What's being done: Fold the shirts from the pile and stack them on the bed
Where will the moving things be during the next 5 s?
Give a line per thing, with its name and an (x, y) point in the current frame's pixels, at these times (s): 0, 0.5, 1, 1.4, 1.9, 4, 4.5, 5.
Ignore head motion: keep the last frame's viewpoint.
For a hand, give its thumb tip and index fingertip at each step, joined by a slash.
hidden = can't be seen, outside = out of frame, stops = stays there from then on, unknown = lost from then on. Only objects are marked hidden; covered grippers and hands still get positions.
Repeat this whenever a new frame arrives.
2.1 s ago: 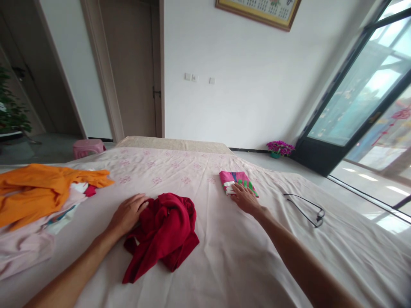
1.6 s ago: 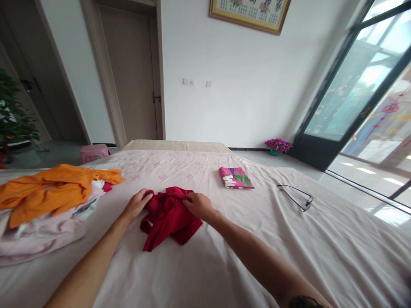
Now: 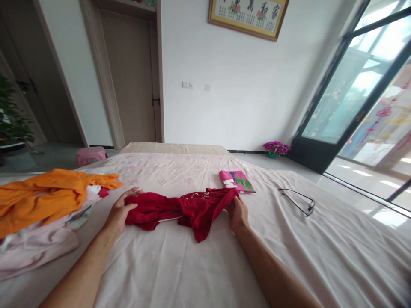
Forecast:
red T-shirt with white lettering: (181, 210) (181, 210) (181, 210) (187, 212) (184, 217) (164, 204) (157, 211) (151, 217)
left hand: (140, 203)/(137, 188) (142, 195)/(141, 188) (137, 191)/(138, 187) (150, 192)/(158, 189) (182, 174)/(181, 177) (99, 241)/(114, 240) unknown
right hand: (232, 196)/(232, 197) (228, 200)/(229, 191) (223, 198)/(222, 194) (230, 182)/(229, 183) (202, 188)/(196, 182) (226, 225)/(217, 229) (170, 248)/(160, 247) (200, 190)/(196, 187)

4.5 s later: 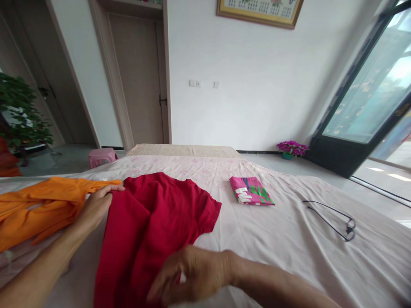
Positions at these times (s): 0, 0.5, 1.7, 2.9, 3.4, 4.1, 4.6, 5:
red T-shirt with white lettering: (159, 227) (152, 232) (167, 217) (173, 221) (168, 224) (174, 225) (177, 224) (177, 223)
right hand: (169, 293)/(156, 289) (208, 202)/(203, 197) (214, 161)/(213, 162) (238, 225)/(232, 222) (205, 203)/(201, 192) (210, 199)/(211, 190) (209, 183)/(213, 181) (212, 181)/(215, 180)

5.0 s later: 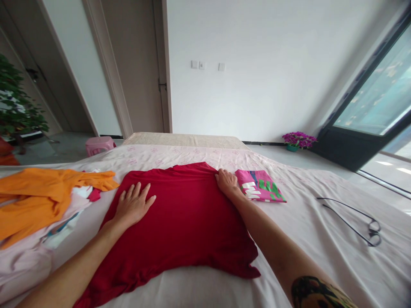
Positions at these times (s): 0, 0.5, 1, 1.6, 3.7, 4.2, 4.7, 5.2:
red T-shirt with white lettering: (178, 219) (173, 215) (171, 215) (172, 218) (170, 201) (170, 201) (172, 202) (171, 216)
left hand: (152, 198)/(148, 185) (148, 209)/(149, 193) (154, 228)/(155, 208) (134, 246)/(140, 221) (118, 217)/(116, 205) (105, 217)/(108, 202) unknown
right hand: (217, 175)/(219, 173) (202, 203)/(203, 188) (200, 221)/(199, 201) (237, 226)/(231, 213) (228, 190)/(228, 191) (243, 215)/(231, 193) (246, 220)/(235, 196) (269, 233)/(248, 221)

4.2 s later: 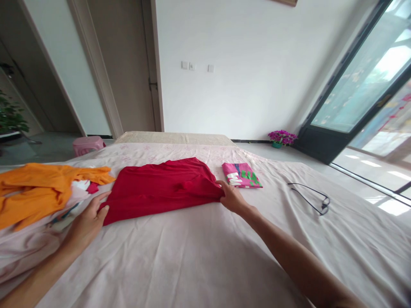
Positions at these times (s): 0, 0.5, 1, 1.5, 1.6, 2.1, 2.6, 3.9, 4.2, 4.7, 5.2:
red T-shirt with white lettering: (164, 189) (166, 189) (166, 201) (165, 201) (164, 200) (164, 198) (164, 198) (157, 201) stops
right hand: (226, 197)/(217, 181) (228, 201)/(220, 183) (245, 208)/(229, 201) (210, 187)/(211, 184) (211, 182)/(211, 183) (207, 181)/(207, 181) (235, 194)/(237, 199) (235, 211)/(239, 216) (235, 208)/(241, 216) (229, 206)/(227, 197) (220, 218)/(215, 199)

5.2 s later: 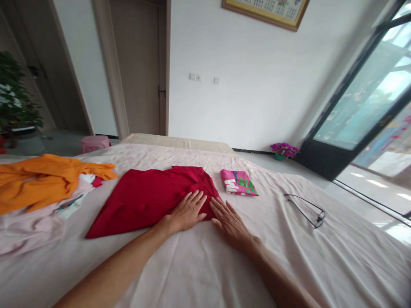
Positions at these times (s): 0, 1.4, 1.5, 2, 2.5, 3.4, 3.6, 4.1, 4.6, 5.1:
red T-shirt with white lettering: (154, 198) (166, 198) (166, 198) (159, 204) (162, 205) (160, 205) (160, 204) (157, 206) (158, 202) (159, 203)
left hand: (205, 215)/(207, 198) (142, 196)/(141, 187) (136, 189)/(137, 185) (132, 171)/(128, 167) (117, 190)/(120, 187) (118, 194)/(121, 194) (114, 197)/(117, 196) (190, 213)/(197, 203) (186, 177)/(187, 177) (190, 184)/(193, 185)
right hand: (213, 220)/(210, 202) (197, 188)/(195, 182) (199, 181)/(197, 181) (194, 167)/(194, 165) (205, 187)/(197, 180) (206, 196)/(199, 195) (207, 197)/(203, 197) (219, 181)/(214, 174) (210, 184)/(208, 179) (212, 180)/(210, 179)

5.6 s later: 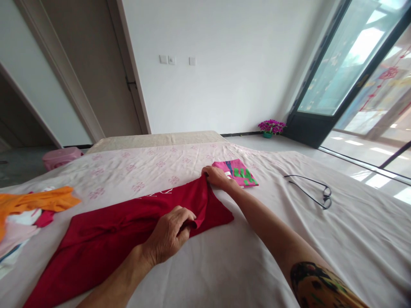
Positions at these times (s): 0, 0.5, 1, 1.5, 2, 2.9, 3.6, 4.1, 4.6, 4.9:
red T-shirt with white lettering: (137, 232) (136, 231) (136, 232) (140, 230) (129, 232) (131, 237) (126, 239) (127, 238) (126, 238) (127, 234)
left hand: (188, 224)/(194, 224) (189, 243)/(203, 234) (95, 227)/(100, 216) (101, 231)/(108, 227) (158, 219)/(162, 208) (154, 201)/(156, 195) (156, 234)/(159, 230) (200, 218)/(202, 212) (209, 228)/(219, 225) (157, 225)/(172, 225)
right hand: (208, 177)/(202, 177) (209, 179)/(201, 181) (204, 202)/(197, 201) (207, 204)/(205, 193) (201, 199)/(196, 189) (199, 190)/(193, 189) (219, 212)/(206, 216) (202, 179)/(202, 179) (204, 176)/(202, 170) (189, 201)/(186, 189)

